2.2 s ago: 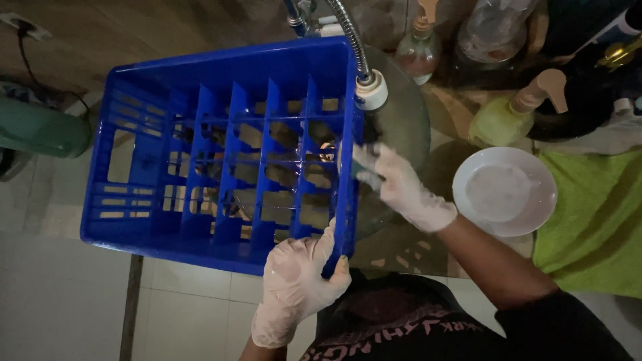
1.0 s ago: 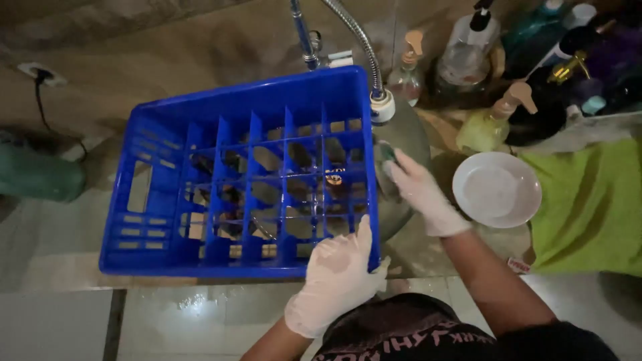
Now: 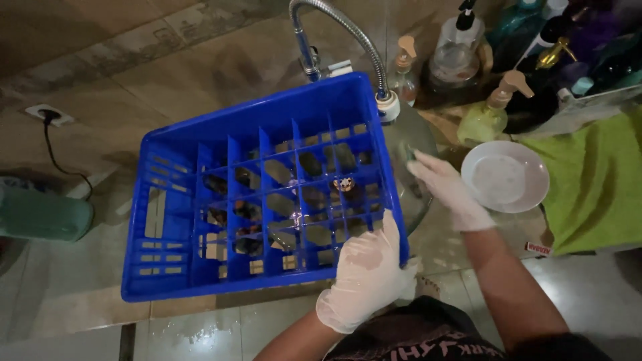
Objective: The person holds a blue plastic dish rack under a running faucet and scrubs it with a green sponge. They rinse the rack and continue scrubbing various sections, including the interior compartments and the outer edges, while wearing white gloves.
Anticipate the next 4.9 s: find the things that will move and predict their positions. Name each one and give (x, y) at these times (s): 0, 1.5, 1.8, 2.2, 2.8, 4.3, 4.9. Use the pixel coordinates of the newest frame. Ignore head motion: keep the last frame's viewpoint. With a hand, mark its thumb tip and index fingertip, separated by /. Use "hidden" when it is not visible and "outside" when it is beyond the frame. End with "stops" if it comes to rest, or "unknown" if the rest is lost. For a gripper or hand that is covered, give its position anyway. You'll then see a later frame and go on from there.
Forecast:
blue plastic crate rack: (263, 195) (280, 180) (273, 185) (268, 188) (265, 188) (262, 186) (267, 188)
green sponge scrubber: (407, 156) (399, 182) (390, 168) (392, 180) (394, 178) (395, 161) (389, 127)
left hand: (414, 258)/(386, 211) (412, 242)/(391, 197) (413, 242)/(389, 209) (413, 243)/(386, 210) (421, 250)/(383, 212) (434, 265)/(385, 207) (423, 260)/(387, 209)
right hand: (408, 167)/(411, 157) (406, 193)/(388, 170) (390, 182)/(381, 159) (394, 195)/(384, 170) (394, 194)/(383, 166) (389, 167)/(384, 156) (387, 135)/(389, 113)

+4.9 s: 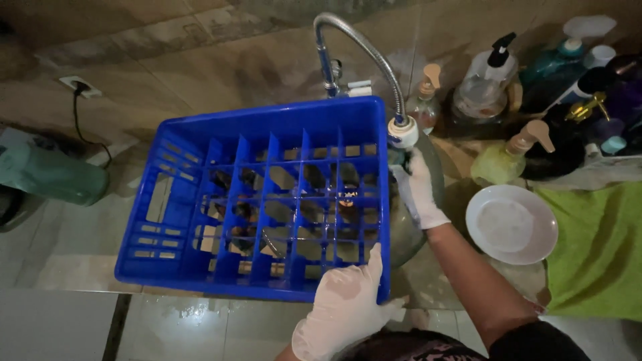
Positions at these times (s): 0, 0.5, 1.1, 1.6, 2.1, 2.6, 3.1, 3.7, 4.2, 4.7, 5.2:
green sponge scrubber: (397, 157) (399, 157) (397, 158) (398, 159) (398, 162) (397, 157) (401, 159) (405, 162) (401, 170) (404, 181) (400, 174)
left hand: (403, 303)/(377, 243) (396, 296)/(380, 246) (389, 299)/(378, 244) (391, 298)/(376, 247) (387, 294)/(377, 247) (381, 292)/(379, 244) (374, 295)/(379, 247) (388, 301)/(381, 249) (397, 305)/(381, 246) (381, 306)/(382, 247) (397, 308)/(382, 244)
right hand: (394, 165)/(401, 142) (404, 141)/(404, 133) (403, 156)/(398, 141) (413, 138)/(411, 134) (405, 143)/(402, 137) (420, 132)/(409, 124) (416, 134)/(403, 125) (409, 157)/(403, 150) (385, 173)/(390, 155) (393, 189)/(399, 172) (387, 183)/(393, 167)

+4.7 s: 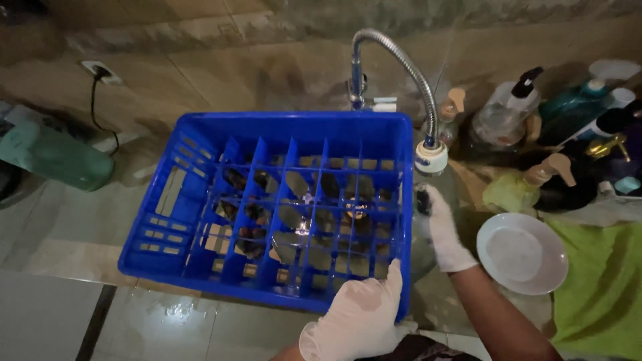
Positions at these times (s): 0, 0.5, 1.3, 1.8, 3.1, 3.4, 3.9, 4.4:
green sponge scrubber: (421, 201) (419, 194) (419, 241) (419, 221) (421, 236) (428, 204) (417, 233) (414, 228)
left hand: (394, 326)/(398, 266) (411, 330)/(399, 262) (416, 323)/(398, 263) (416, 324)/(399, 263) (417, 332)/(399, 263) (420, 338)/(399, 262) (418, 332)/(398, 261) (419, 332)/(398, 262)
right hand: (410, 208)/(417, 192) (405, 201)/(412, 186) (418, 245)/(407, 239) (427, 210)/(417, 222) (410, 245)/(412, 237) (420, 217)/(428, 194) (406, 247)/(402, 226) (411, 231)/(400, 215)

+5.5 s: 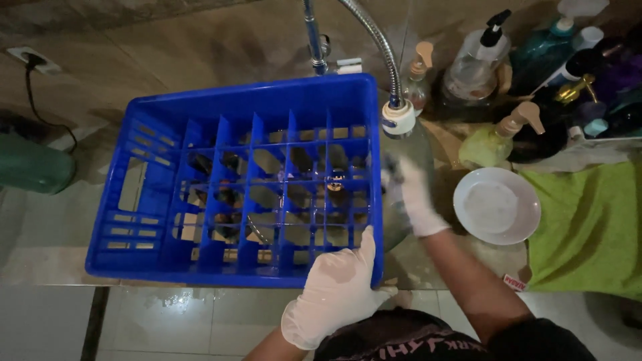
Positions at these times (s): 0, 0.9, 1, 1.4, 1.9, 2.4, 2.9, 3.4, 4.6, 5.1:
green sponge scrubber: (390, 172) (383, 156) (384, 167) (386, 162) (386, 166) (392, 210) (388, 205) (390, 197) (407, 181) (393, 190)
left hand: (395, 292)/(368, 228) (386, 293)/(369, 230) (388, 293)/(368, 230) (393, 294)/(370, 228) (388, 290)/(370, 228) (381, 282)/(371, 228) (387, 284)/(371, 226) (384, 288)/(373, 230) (399, 288)/(370, 231) (255, 281)/(237, 244)
right hand: (397, 169)/(390, 166) (395, 144)/(393, 143) (382, 151)/(379, 160) (380, 150)/(376, 154) (382, 150)/(373, 165) (386, 194)/(368, 197) (392, 200)/(383, 185) (400, 183)/(389, 182) (399, 201)/(401, 187) (385, 204)/(388, 182)

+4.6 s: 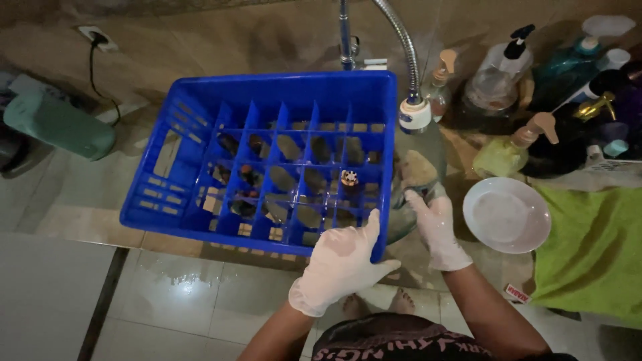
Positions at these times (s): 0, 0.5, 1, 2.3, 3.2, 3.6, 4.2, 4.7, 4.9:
green sponge scrubber: (416, 176) (401, 181) (402, 181) (397, 208) (396, 192) (394, 192) (399, 205) (393, 187) (392, 193)
left hand: (395, 266)/(374, 212) (266, 240)/(253, 208) (244, 250)/(225, 217) (309, 250)/(316, 243) (310, 256)/(301, 252) (317, 247)/(299, 247) (319, 249)/(298, 249) (320, 247)/(301, 243) (321, 243)/(299, 246)
right hand: (406, 194)/(409, 181) (392, 193)/(398, 174) (390, 189)/(396, 169) (408, 203)/(409, 209) (386, 185)/(380, 178) (376, 191)/(381, 188) (392, 196)/(387, 206) (383, 194)/(383, 175) (388, 204)/(388, 182)

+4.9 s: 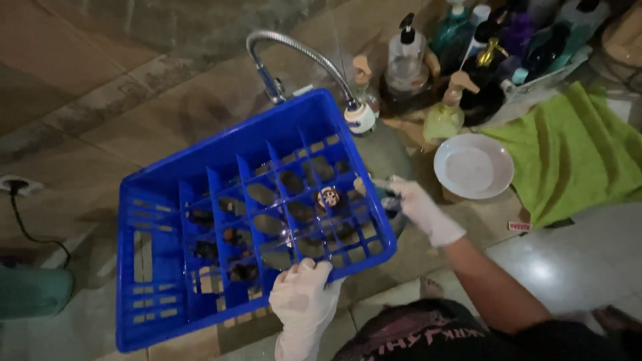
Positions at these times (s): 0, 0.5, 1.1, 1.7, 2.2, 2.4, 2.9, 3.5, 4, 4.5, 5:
blue plastic crate rack: (246, 223) (251, 216) (257, 208) (254, 214) (250, 218) (249, 217) (248, 215) (255, 213) (263, 208) stops
green sponge scrubber: (379, 191) (371, 168) (359, 128) (370, 167) (370, 163) (386, 196) (382, 179) (391, 180) (395, 174) (393, 170) (379, 156)
left hand: (341, 269)/(322, 282) (345, 278)/(325, 278) (343, 271)/(330, 277) (330, 283)/(332, 271) (309, 287)/(321, 287) (310, 290)/(321, 287) (315, 294)/(325, 286) (328, 291)/(334, 284) (333, 288)/(343, 280) (334, 284)/(343, 277) (334, 284)/(344, 274)
right hand: (380, 202)/(370, 183) (380, 160)/(370, 153) (365, 139)/(357, 114) (368, 165)/(360, 159) (365, 166)/(357, 155) (376, 201)/(370, 198) (373, 178)/(367, 170) (382, 180)/(377, 181) (386, 166)/(387, 176) (395, 156)/(386, 161) (382, 148)/(381, 145)

